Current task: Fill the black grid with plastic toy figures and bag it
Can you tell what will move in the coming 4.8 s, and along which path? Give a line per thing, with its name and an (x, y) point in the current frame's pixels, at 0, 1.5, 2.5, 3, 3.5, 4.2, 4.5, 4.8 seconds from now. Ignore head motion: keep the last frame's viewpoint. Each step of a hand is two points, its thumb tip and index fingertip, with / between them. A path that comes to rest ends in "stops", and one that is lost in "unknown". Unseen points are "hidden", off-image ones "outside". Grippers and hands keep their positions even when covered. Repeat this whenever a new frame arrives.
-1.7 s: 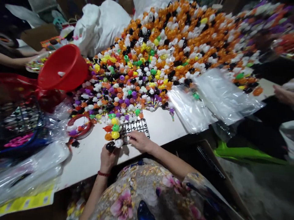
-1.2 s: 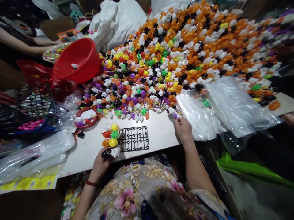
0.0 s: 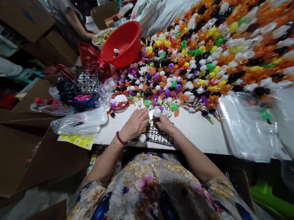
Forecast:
white ghost figure on stick: hidden hidden hidden hidden (186, 106) (160, 124) (160, 125) (155, 123)
left hand: (147, 121)/(151, 113) (149, 124)/(154, 118) (148, 121)/(155, 116) (150, 119)/(154, 118) (150, 118)/(154, 117) (148, 116)/(153, 116) (148, 115)/(151, 113) (148, 115)/(149, 118)
right hand: (155, 121)/(152, 120) (204, 110)/(202, 108) (152, 125)/(146, 118) (191, 100)/(193, 101) (175, 111)/(177, 112) (152, 127)/(154, 126) (152, 127)/(154, 126) (153, 128)/(151, 127)

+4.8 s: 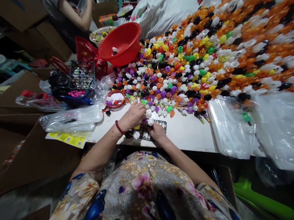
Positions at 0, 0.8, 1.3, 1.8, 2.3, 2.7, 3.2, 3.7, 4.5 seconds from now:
black figure on stick: hidden hidden (201, 114) (171, 126) (145, 126) hidden hidden hidden hidden
orange pumpkin figure on stick: hidden hidden hidden hidden hidden hidden hidden (190, 112) (150, 131)
left hand: (145, 114)/(145, 116) (148, 123)/(153, 122) (149, 122)/(153, 121) (140, 128)/(146, 124) (141, 128)/(145, 126) (144, 129)/(147, 126) (143, 123)/(144, 123) (143, 124)/(152, 121) (144, 124)/(151, 120)
right hand: (148, 127)/(147, 126) (145, 125)/(143, 124) (202, 119)/(200, 117) (175, 129)/(174, 127) (145, 128)/(144, 127) (143, 129)/(143, 128) (185, 116)/(184, 116) (188, 121)/(187, 119) (146, 131)/(146, 131)

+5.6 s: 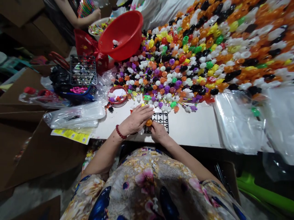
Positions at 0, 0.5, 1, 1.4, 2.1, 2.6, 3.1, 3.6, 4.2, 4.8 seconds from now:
white ghost figure on stick: hidden hidden hidden (153, 116) (148, 110) hidden hidden hidden hidden hidden
orange pumpkin figure on stick: (148, 122) (153, 121) (149, 124) (150, 125) (145, 117) (146, 116) (146, 116) (146, 117) (145, 116) (143, 116)
black figure on purple-topped stick: hidden hidden hidden hidden (199, 103) (181, 107) (151, 122) (147, 125) hidden hidden
left hand: (146, 118)/(155, 114) (147, 118)/(155, 113) (148, 119)/(156, 112) (156, 160)/(169, 155) (156, 137)/(161, 132) (156, 137)/(160, 131) (146, 140)/(150, 136) (140, 135)/(143, 130) (143, 126)/(146, 121) (140, 121)/(141, 114)
right hand: (149, 127)/(148, 127) (148, 126)/(147, 127) (149, 128)/(146, 128) (190, 111)/(186, 106) (194, 101)/(197, 105) (174, 116)/(174, 118) (156, 131)/(153, 128) (157, 132)/(154, 130) (143, 125)/(142, 125) (185, 107)/(182, 103)

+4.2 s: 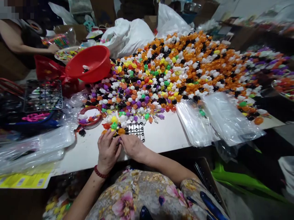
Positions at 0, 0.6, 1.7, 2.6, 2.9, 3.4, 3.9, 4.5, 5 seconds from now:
black spider figure: hidden hidden (154, 132) (166, 122) stops
white ghost figure with black face: hidden hidden hidden (148, 115) (130, 138) (125, 138) (125, 139) stops
left hand: (119, 142)/(121, 137) (115, 138)/(115, 131) (116, 139)/(116, 132) (115, 135)/(111, 123) (115, 135)/(111, 123) (104, 132)/(102, 121) (94, 126)/(108, 123) (100, 131)/(113, 128) (119, 147)/(112, 132)
right hand: (119, 142)/(119, 142) (155, 117)/(153, 114) (154, 135)/(153, 129) (147, 122)/(146, 121) (124, 146)/(124, 145) (123, 142)/(123, 143) (121, 142)/(123, 141) (125, 142)/(126, 143) (123, 145)/(123, 142)

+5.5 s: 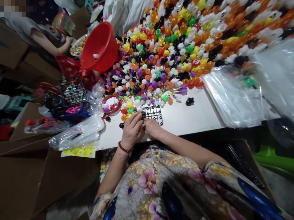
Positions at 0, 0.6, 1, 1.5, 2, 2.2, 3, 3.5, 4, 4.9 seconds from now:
black plastic grid: (145, 117) (146, 118) (128, 119) stops
orange pumpkin figure on stick: (138, 117) (139, 117) (120, 120) stops
white ghost figure with black face: (142, 125) (139, 125) (122, 128) stops
white-topped stick: hidden hidden hidden (177, 96) (190, 97) (188, 91) (175, 111) (176, 120) hidden hidden
green toy figure: (165, 98) (165, 98) (165, 98) (165, 98) (165, 96) (165, 94) (168, 110) (172, 117) (176, 106) (185, 104)
orange-topped stick: hidden hidden hidden hidden hidden (176, 97) (176, 97) (176, 97) (176, 97) (223, 105)
left hand: (143, 125)/(144, 123) (127, 140)/(127, 134) (142, 137)/(144, 132) (155, 124)/(157, 120) (165, 100)/(169, 97) (168, 97)/(165, 92) (171, 108)/(168, 109) (176, 114)/(172, 118) (165, 99)/(166, 100) (200, 89)/(200, 85)
right hand: (143, 127)/(142, 126) (143, 127)/(142, 126) (127, 132)/(128, 130) (178, 102)/(174, 99) (192, 95)/(187, 93) (185, 91)/(185, 88) (180, 115)/(172, 110) (177, 120)/(179, 122) (178, 103)/(175, 102) (213, 103)/(215, 101)

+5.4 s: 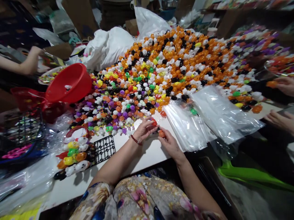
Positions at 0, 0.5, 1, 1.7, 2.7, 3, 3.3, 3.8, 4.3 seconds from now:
orange-topped stick: (161, 133) (158, 135) (157, 137) (157, 147) (156, 141) (156, 141) hidden hidden hidden
red toy figure: (154, 123) (149, 129) (149, 131) (151, 143) (151, 138) (151, 138) hidden hidden hidden
purple-topped stick: hidden hidden hidden (151, 121) (150, 121) (151, 118) (166, 122) (165, 126) (164, 129)
left hand: (154, 121)/(151, 119) (155, 130)/(150, 131) (154, 130)/(150, 132) (154, 143)/(151, 145) (149, 124)/(150, 123) (147, 125)/(148, 124) (162, 128)/(158, 127) (161, 131)/(162, 125) (161, 132)/(161, 130)
right hand: (158, 137)/(158, 128) (157, 139)/(156, 132) (159, 140)/(156, 135) (156, 147)/(155, 148) (151, 123)/(149, 122) (151, 123)/(150, 123) (165, 118)/(168, 120) (166, 123)/(167, 124) (165, 127)/(167, 128)

